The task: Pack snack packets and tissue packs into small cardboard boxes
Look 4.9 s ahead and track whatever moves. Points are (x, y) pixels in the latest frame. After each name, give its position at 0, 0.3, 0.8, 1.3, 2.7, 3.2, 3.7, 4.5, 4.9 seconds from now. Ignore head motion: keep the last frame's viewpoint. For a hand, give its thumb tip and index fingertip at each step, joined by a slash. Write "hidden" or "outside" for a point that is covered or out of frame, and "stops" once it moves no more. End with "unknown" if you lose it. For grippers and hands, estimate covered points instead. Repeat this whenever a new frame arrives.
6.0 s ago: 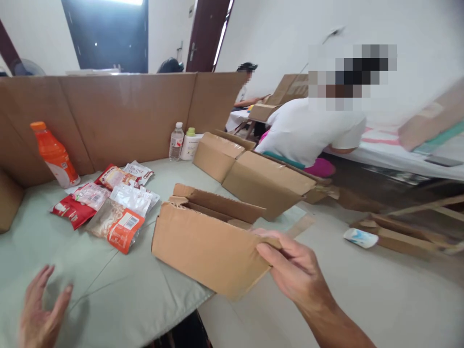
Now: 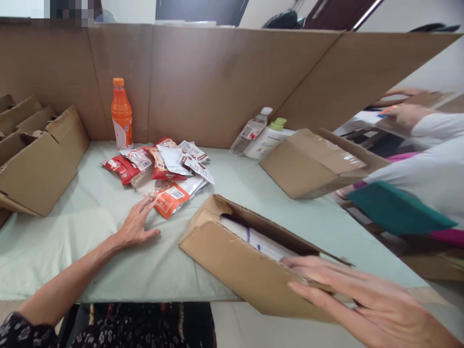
small cardboard box with notched flaps: (254, 259) (189, 251) (196, 248) hidden (198, 243) hidden hidden (198, 267) (198, 264)
purple tissue pack: (270, 247) (210, 249) (200, 244) (200, 249) (268, 198) (230, 203) (222, 202) stops
purple tissue pack: (234, 228) (172, 244) (173, 239) hidden (175, 244) hidden hidden (174, 249) (173, 249)
left hand: (158, 232)/(156, 201) (143, 272)/(141, 215) (147, 274)/(145, 217) unknown
right hand: (293, 279)/(284, 281) (233, 283)/(219, 291) (221, 248)/(211, 251) (225, 275)/(201, 244) (293, 190)/(291, 191) (245, 199)/(244, 205) (244, 211)/(235, 205) (187, 259)/(167, 232) (181, 273)/(164, 233)

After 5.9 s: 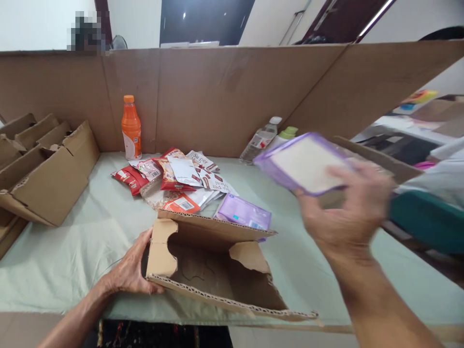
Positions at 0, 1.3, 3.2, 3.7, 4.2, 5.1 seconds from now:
small cardboard box with notched flaps: (216, 266) (93, 163) (100, 146) stops
purple tissue pack: (304, 164) (269, 189) stops
small red snack packet: (130, 179) (130, 179) (143, 180) (155, 185) (154, 179) (154, 179)
left hand: (163, 291)/(156, 225) (99, 191)/(56, 180) (145, 189)/(143, 183) (151, 198)/(151, 190) (148, 198)/(151, 182) (148, 204)/(151, 193)
right hand: (291, 191)/(310, 173) (266, 224)/(264, 223) unknown

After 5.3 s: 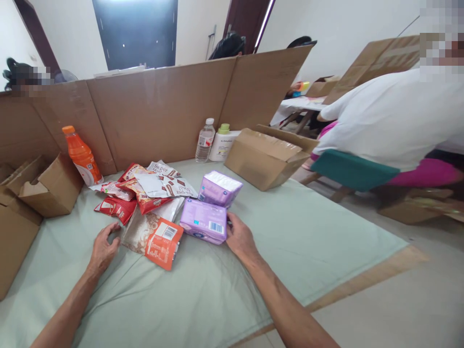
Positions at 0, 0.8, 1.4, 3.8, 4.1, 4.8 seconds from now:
long taped cardboard box: (267, 157) (267, 157) (267, 157) (221, 311) (204, 320) (167, 340)
large rice cracker bag: hidden hidden hidden (211, 298) (194, 313) outside
left hand: (116, 237)/(119, 225) (119, 237)/(124, 230) (118, 234)/(121, 229) (112, 325)/(114, 286) outside/(122, 291) outside/(92, 289)
right hand: (221, 222)/(216, 214) (219, 225)/(213, 216) (275, 177)/(277, 166) outside unknown

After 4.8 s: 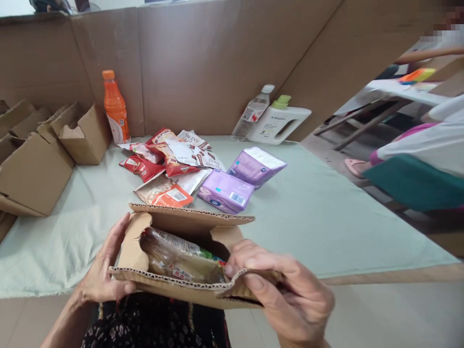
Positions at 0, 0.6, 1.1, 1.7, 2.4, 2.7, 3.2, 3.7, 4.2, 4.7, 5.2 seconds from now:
long taped cardboard box: (190, 259) (187, 262) (185, 270) (180, 276) (188, 272) (192, 271) (196, 268) (197, 264) (198, 263) (197, 262) (194, 266)
large rice cracker bag: (183, 258) (181, 262) (179, 267) (179, 266) (180, 257) (182, 254) (187, 254) (179, 260) stops
left hand: (130, 289)/(126, 216) (135, 288)/(135, 226) (137, 283)/(137, 241) (130, 295)/(137, 259) (135, 276)/(132, 249) (135, 274)/(131, 246) (132, 268)/(130, 237) (134, 269)/(136, 233) (136, 272)/(139, 223) (136, 279)/(136, 209) (142, 283)/(137, 210)
right hand: (251, 274)/(246, 270) (257, 310)/(232, 304) (289, 333)/(233, 314) (189, 281)/(185, 269) (213, 262)/(206, 274) (222, 265)/(214, 276) (229, 265)/(219, 274) (206, 263)/(198, 271) (203, 263)/(194, 270) (200, 264)/(195, 269) (197, 259)/(195, 274)

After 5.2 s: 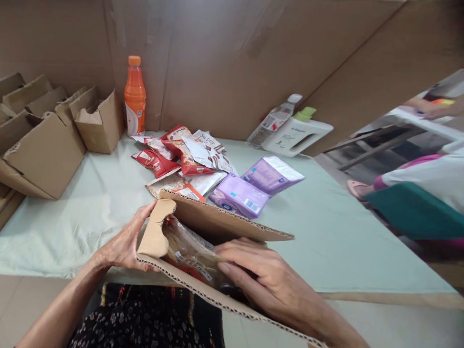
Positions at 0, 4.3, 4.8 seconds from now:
long taped cardboard box: (218, 265) (229, 254) (221, 244)
left hand: (156, 275)/(154, 202) (159, 268)/(157, 206) (129, 252)/(143, 212)

